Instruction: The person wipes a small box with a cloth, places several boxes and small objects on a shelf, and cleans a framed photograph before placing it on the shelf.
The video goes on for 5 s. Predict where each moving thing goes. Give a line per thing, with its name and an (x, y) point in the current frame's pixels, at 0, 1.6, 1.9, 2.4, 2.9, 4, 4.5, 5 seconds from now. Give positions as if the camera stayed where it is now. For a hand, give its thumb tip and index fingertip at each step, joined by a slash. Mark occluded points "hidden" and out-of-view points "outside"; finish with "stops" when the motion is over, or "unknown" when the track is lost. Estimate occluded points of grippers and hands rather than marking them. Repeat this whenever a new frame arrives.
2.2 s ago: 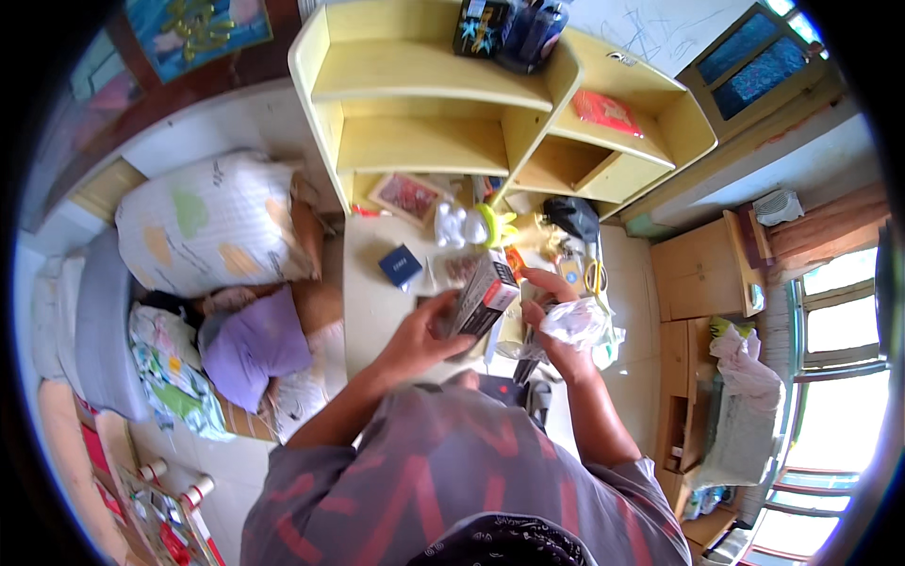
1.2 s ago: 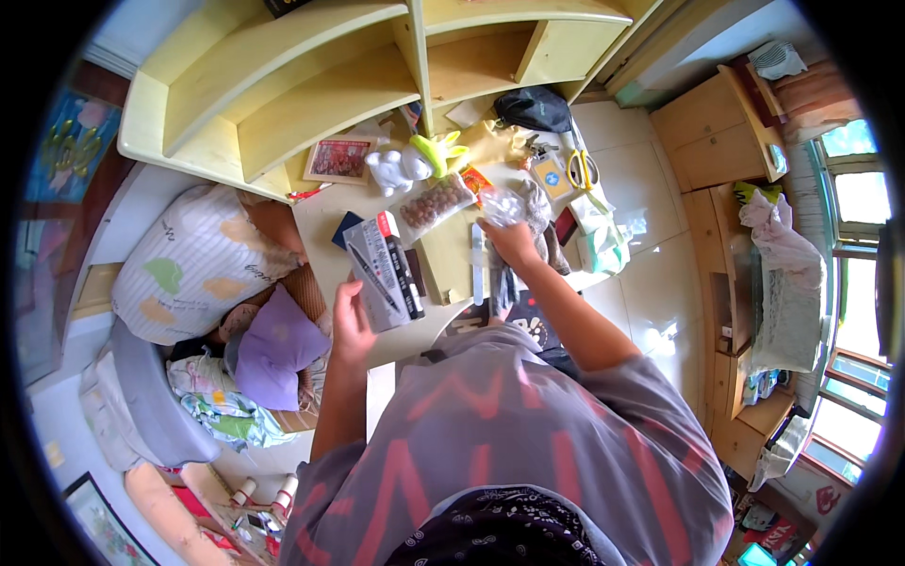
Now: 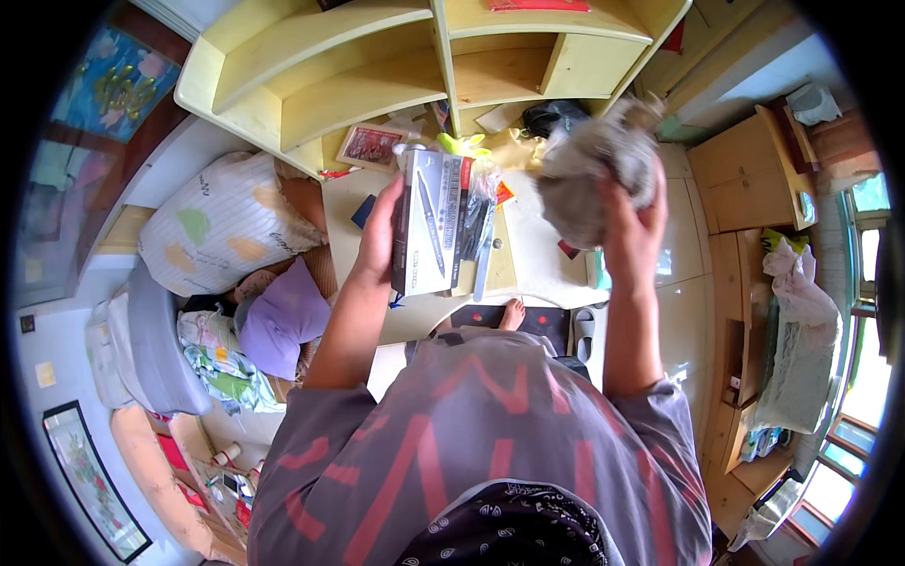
grey pen box: (428, 222) (388, 215) (365, 182) (391, 171) (428, 166) (375, 145) (272, 25) (269, 25)
grey-brown cloth: (594, 177) (514, 205) (460, 294) (474, 240) (456, 215) (509, 225) (509, 252) (513, 252)
left hand: (397, 178)/(444, 171) (333, 164)/(399, 135) (321, 152)/(372, 119) (337, 168)/(360, 132) (398, 203)/(379, 177) (329, 186)/(320, 149) (248, 55)/(225, 41) (257, 53)/(233, 48)
right hand: (602, 177)/(624, 142) (507, 155)/(505, 140) (451, 274)/(449, 263) (478, 194)/(469, 200) (439, 208)/(455, 191) (533, 183)/(519, 179) (543, 204)/(528, 206) (544, 210)/(533, 214)

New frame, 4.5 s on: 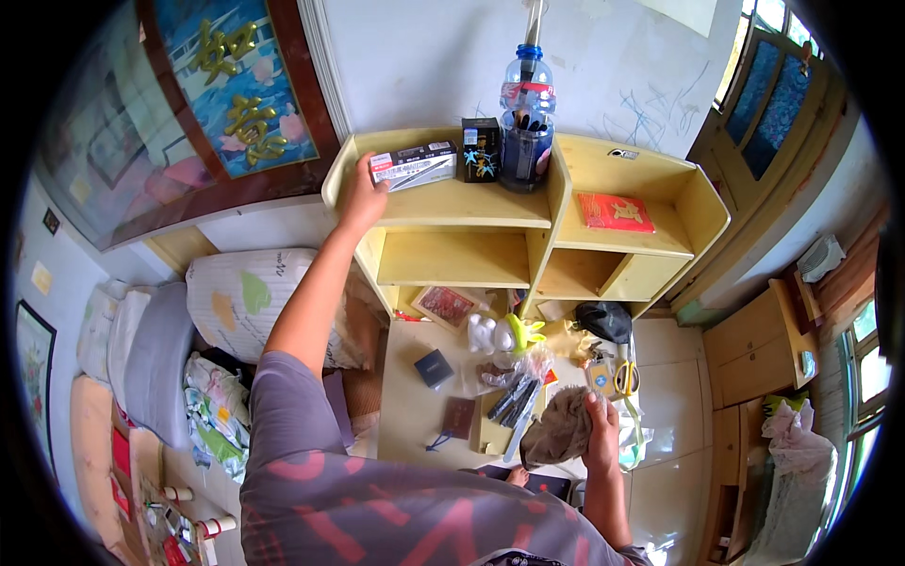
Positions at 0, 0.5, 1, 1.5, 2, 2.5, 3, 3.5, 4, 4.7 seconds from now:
grey pen box: (414, 166) (418, 167) (359, 162) (367, 177) (387, 212) stops
grey-brown cloth: (559, 427) (560, 428) (551, 421) (567, 422) (462, 292) (394, 232) (525, 413) (528, 456) (526, 457) (592, 479)
framed group photograph: (445, 304) (445, 304) (445, 304) (445, 304) (445, 304) (445, 304) (445, 304) (449, 310) (433, 322) (536, 394)
left hand: (385, 181)/(369, 155) (399, 189)/(378, 170) (361, 210)/(356, 178) (346, 213)/(354, 175) (368, 365)/(363, 355) (382, 455)/(386, 458) (413, 343)/(410, 334) (424, 288)/(420, 277) (410, 322)/(410, 324) (466, 408)/(471, 383)
right hand: (592, 395)/(579, 395) (591, 399)/(579, 401) (578, 395)/(568, 394) (598, 394)/(582, 393) (492, 217)/(471, 221) (394, 216)/(400, 198) (559, 370)/(539, 376) (569, 430)/(546, 432) (564, 428)/(537, 430) (626, 446)/(611, 445)

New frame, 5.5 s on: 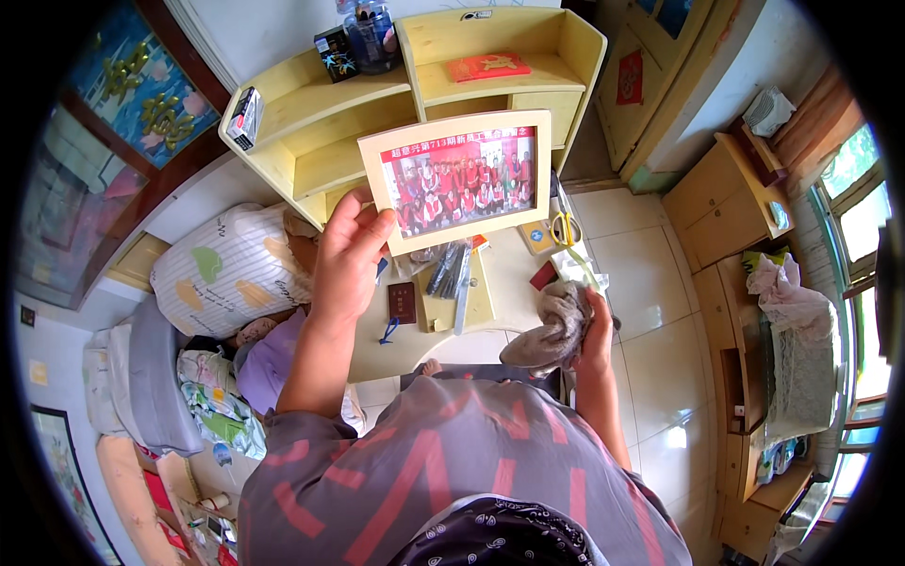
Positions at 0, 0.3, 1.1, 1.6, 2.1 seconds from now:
grey-brown cloth: (554, 328) (557, 240) (573, 298) (502, 199) (538, 239)
framed group photograph: (460, 183) (498, 204) (479, 167) (526, 170) (500, 183)
left hand: (389, 215)/(394, 185) (444, 235)/(445, 208) (398, 183)/(405, 157) (457, 214)/(461, 178) (434, 210)/(439, 178)
right hand: (591, 287)/(568, 284) (562, 194)/(564, 185) (573, 270)/(580, 267) (488, 198)/(499, 175) (523, 186)/(536, 177)

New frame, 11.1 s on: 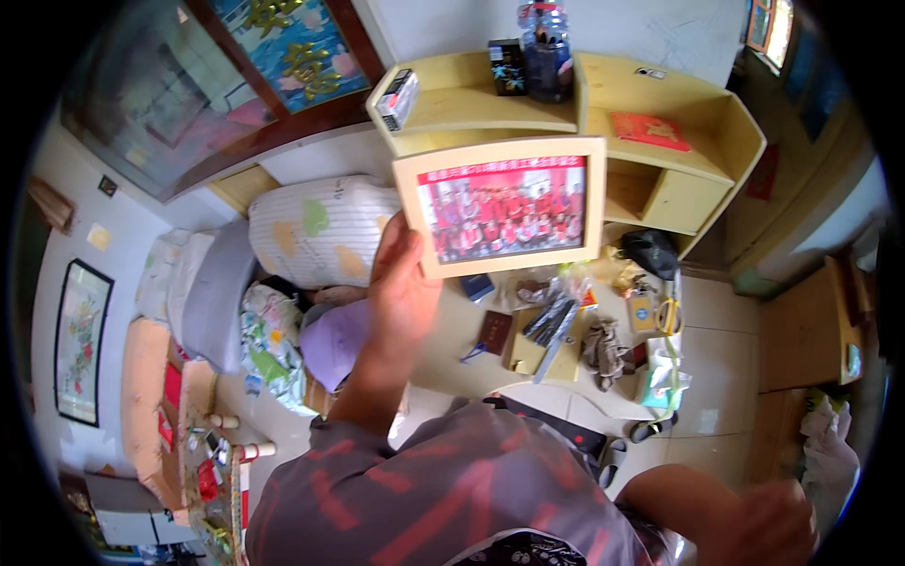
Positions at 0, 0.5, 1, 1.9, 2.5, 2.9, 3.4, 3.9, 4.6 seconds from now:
framed group photograph: (503, 208) (567, 322) (551, 319) (635, 319) (622, 331) (606, 278) (577, 239) (542, 253) (668, 129)
red envelope with gold print: (651, 132) (651, 132) (651, 132) (651, 132) (651, 132) (651, 132) (651, 132) (647, 134) (716, 262)
left hand: (412, 239)/(420, 195) (495, 289)/(515, 275) (498, 283)/(518, 280) (572, 336)/(589, 322) (566, 355)/(586, 340) (533, 270)/(548, 255) (506, 256)/(514, 242) (471, 279)/(479, 264) (626, 125)/(628, 119)

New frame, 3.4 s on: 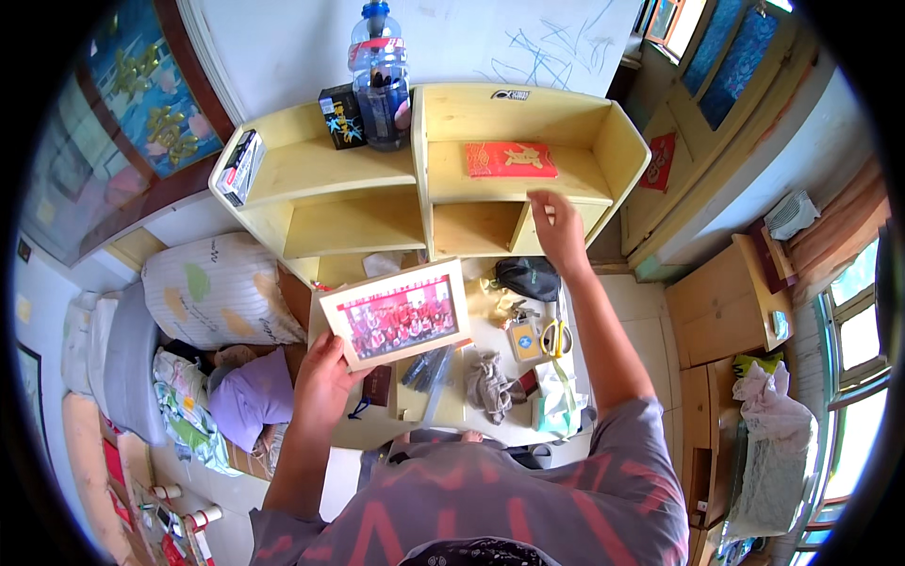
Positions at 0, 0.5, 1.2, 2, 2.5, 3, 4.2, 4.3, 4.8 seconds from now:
framed group photograph: (399, 316) (371, 331) (508, 155) (559, 139) (557, 131) (555, 131) (567, 132) (567, 132) hidden
red envelope with gold print: (511, 160) (498, 154) (581, 286) (586, 337) (581, 338) (581, 337) (568, 173) (573, 176) (570, 181)
left hand: (337, 339)/(348, 318) (316, 362)/(323, 341) (453, 165)/(461, 153) (521, 144)/(522, 139) (521, 137)/(519, 132) (516, 135)/(514, 132) (526, 174)/(527, 184) (545, 182)/(537, 186) (479, 249)/(480, 241)
right hand: (534, 203)/(534, 196) (516, 173)/(541, 158) (612, 326)/(610, 321) (608, 371)/(608, 368) (603, 373)/(602, 370) (608, 369)/(606, 367) (580, 324)/(576, 318) (574, 333)/(571, 328) (525, 377)/(520, 376)

